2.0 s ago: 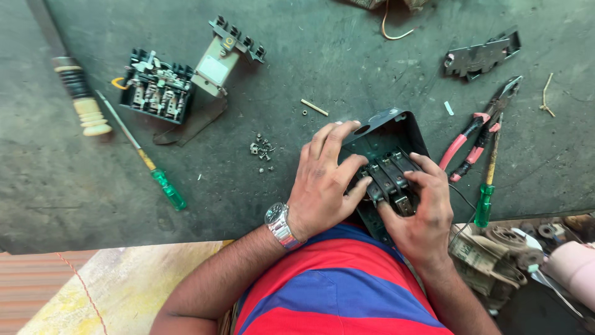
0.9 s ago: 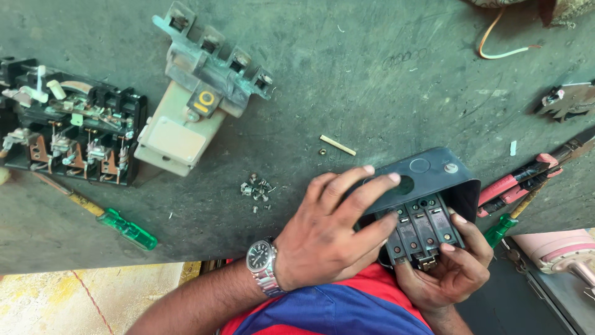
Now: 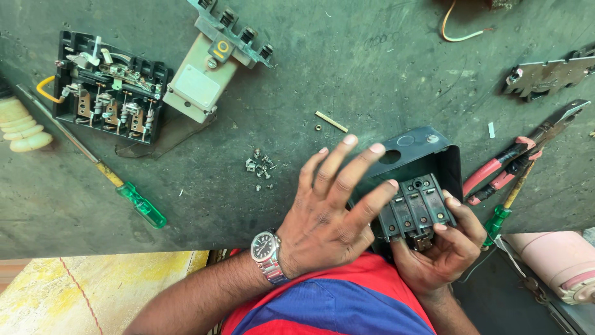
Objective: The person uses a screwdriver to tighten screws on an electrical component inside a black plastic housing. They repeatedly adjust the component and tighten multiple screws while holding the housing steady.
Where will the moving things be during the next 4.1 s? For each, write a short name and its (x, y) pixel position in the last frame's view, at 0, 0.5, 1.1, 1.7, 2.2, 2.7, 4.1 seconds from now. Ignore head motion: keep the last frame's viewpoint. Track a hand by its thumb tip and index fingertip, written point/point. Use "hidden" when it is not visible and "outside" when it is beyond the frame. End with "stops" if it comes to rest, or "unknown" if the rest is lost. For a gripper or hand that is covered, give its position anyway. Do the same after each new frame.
black plastic housing: (407, 191) (411, 209) (420, 211) (417, 209) (411, 196) (396, 193) (402, 186)
black contactor block with terminals: (413, 210) (409, 211) (421, 206) (416, 197) (411, 190) (406, 193) (406, 172)
left hand: (368, 220)/(396, 184) (361, 219)/(379, 196) (384, 219)/(409, 187) (380, 208)/(392, 188) (372, 206)/(394, 178) (369, 221)/(387, 209) (391, 203)/(390, 180)
right hand: (391, 223)/(443, 226) (394, 217)/(435, 200) (400, 271)/(406, 260) (396, 242)/(392, 209) (409, 243)/(402, 212) (384, 209)/(397, 194) (385, 190)/(394, 182)

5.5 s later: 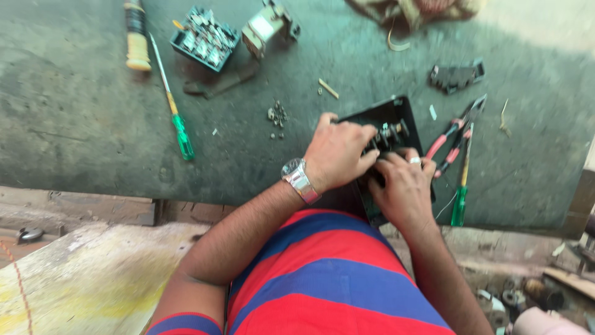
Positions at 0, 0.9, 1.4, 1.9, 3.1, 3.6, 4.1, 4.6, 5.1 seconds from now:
black plastic housing: (383, 154) (397, 159) (396, 156) (394, 156) (392, 154) (391, 155) (391, 153) (390, 153) (388, 159)
right hand: (369, 180)/(373, 167) (375, 180)/(378, 170) (377, 175)/(381, 165) (380, 168)/(387, 160) (376, 173)/(376, 166) (375, 175)/(372, 167) (376, 172)/(378, 169) (376, 171)/(378, 163) (428, 166)/(421, 156)

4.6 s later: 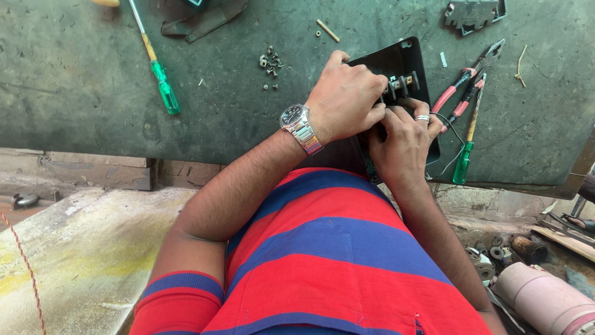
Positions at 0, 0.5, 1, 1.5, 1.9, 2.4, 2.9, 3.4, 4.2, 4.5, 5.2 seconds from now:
black plastic housing: (390, 104) (388, 111) (389, 105) (388, 104) (388, 102) (379, 111) (377, 107) (374, 110) (371, 111) stops
black contactor block with terminals: (395, 88) (394, 97) (395, 90) (393, 90) (392, 92) (378, 108) (378, 103) (375, 104) stops
left hand: (380, 107)/(369, 99) (378, 108)/(367, 102) (377, 105)/(367, 98) (377, 106)/(368, 98) (379, 107)/(368, 99) (368, 118)/(368, 96) (370, 115)/(370, 93) (367, 117)/(365, 97) stops
right hand: (374, 125)/(376, 116) (431, 118)/(424, 107) (418, 119)/(405, 106) (415, 121)/(404, 106) (430, 150)/(423, 143) (395, 154)/(412, 113) (391, 151)/(408, 108) (390, 151)/(408, 109) (386, 155)/(403, 113) (384, 154)/(402, 112) (383, 155)/(407, 113)

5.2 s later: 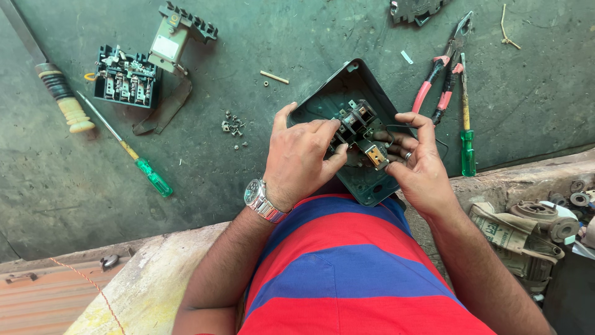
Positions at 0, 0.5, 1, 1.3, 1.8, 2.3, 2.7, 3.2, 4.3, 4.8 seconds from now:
black plastic housing: (353, 132) (352, 132) (351, 130) (353, 129) (353, 132) (347, 130) (348, 124) (344, 119) (353, 127) (352, 125)
left hand: (344, 147)/(337, 131) (346, 148)/(340, 130) (344, 158)/(342, 125) (350, 156)/(349, 117) (345, 149)/(345, 120) (338, 146)/(341, 121) (341, 142)/(343, 120) (333, 138)/(323, 116) (338, 145)/(325, 128) (330, 138)/(321, 127)
right hand: (386, 167)/(398, 115) (387, 165)/(413, 96) (393, 164)/(423, 94) (393, 164)/(422, 94) (391, 168)/(417, 95) (403, 176)/(439, 110) (407, 126)/(382, 102) (379, 117)/(354, 110) (345, 98)/(345, 95) (348, 104)/(345, 100)

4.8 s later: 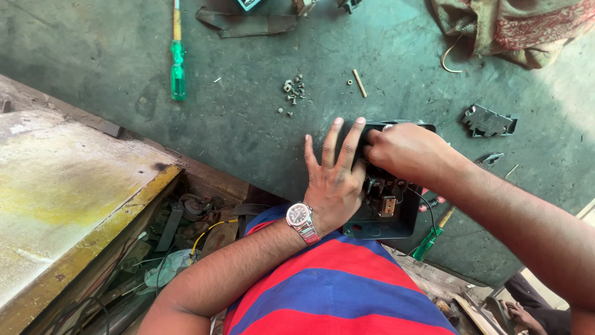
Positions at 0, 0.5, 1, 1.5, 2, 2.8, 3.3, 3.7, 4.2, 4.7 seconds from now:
black plastic housing: (386, 181) (383, 183) (384, 188) (387, 193) (388, 191) (389, 190) (387, 189) (384, 185) (399, 170) (416, 177)
black contactor block with terminals: (383, 184) (383, 185) (382, 188) (386, 191) (389, 190) (385, 189) (390, 183) (385, 181) (397, 186) (403, 194)
left hand: (358, 176)/(358, 163) (359, 179)/(358, 166) (356, 182)/(358, 170) (357, 190)/(359, 176) (359, 187)/(361, 177) (358, 187)/(361, 174) (358, 183)/(358, 175) (352, 181)/(359, 166) (359, 179)/(372, 164) (366, 178)/(376, 168)
right hand: (384, 160)/(383, 155) (379, 156)/(371, 144) (380, 173)/(386, 160) (378, 171)/(378, 159) (384, 167)/(376, 161) (385, 172)/(379, 163) (435, 150)/(425, 143) (420, 147)/(434, 120) (442, 148)/(459, 125) (463, 165)/(487, 151)

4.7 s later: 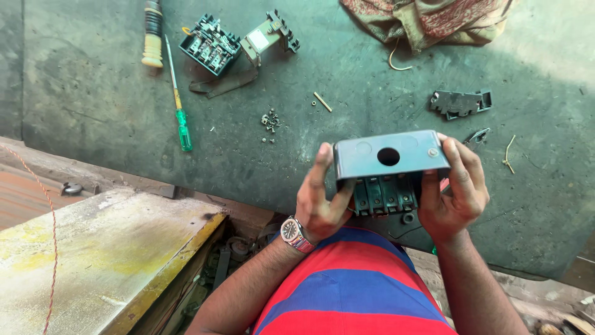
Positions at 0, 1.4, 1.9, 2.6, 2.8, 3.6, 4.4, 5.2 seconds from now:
black plastic housing: (389, 177) (378, 183) (368, 188) (371, 189) (370, 188) (365, 180) (363, 179) (358, 195)
black contactor block with terminals: (383, 195) (376, 184) (369, 178) (366, 181) (366, 181) (363, 180) (361, 177) (348, 181)
small wooden stick: (323, 101) (323, 101) (323, 101) (323, 99) (324, 95) (349, 148) hidden hidden
left hand: (347, 185)/(350, 173) (350, 190)/(349, 167) (354, 192)/(339, 177) (344, 191)/(342, 175) (341, 187)/(339, 175) (339, 179)/(339, 159) (338, 182)/(337, 163) (329, 190)/(340, 162)
right hand: (432, 159)/(446, 141) (418, 155)/(427, 123) (400, 150)/(405, 124) (334, 105)/(337, 101) (329, 99)/(337, 93) (358, 153)/(350, 142) (351, 150)/(349, 138) (359, 142)/(343, 133)

